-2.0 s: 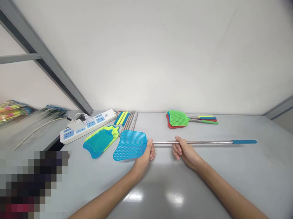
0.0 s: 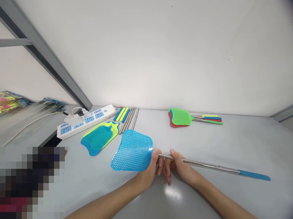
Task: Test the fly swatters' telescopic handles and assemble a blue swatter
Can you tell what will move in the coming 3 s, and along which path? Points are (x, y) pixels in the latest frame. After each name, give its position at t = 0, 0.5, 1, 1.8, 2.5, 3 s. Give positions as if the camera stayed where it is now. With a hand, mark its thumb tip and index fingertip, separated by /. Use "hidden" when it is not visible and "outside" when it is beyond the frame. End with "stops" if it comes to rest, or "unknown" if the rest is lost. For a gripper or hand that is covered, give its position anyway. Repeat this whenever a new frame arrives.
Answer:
blue telescopic fly swatter: (184, 160) (183, 156) (185, 156) (179, 156) (160, 141) (161, 140)
left hand: (156, 148)/(160, 166) (157, 147)/(161, 165) (161, 148)/(161, 167) (164, 152)/(163, 167) (146, 136)/(145, 151) (146, 136)/(146, 151)
right hand: (172, 147)/(170, 175) (169, 146)/(166, 168) (170, 146)/(167, 170) (168, 148)/(164, 170) (179, 136)/(180, 150) (180, 135)/(182, 149)

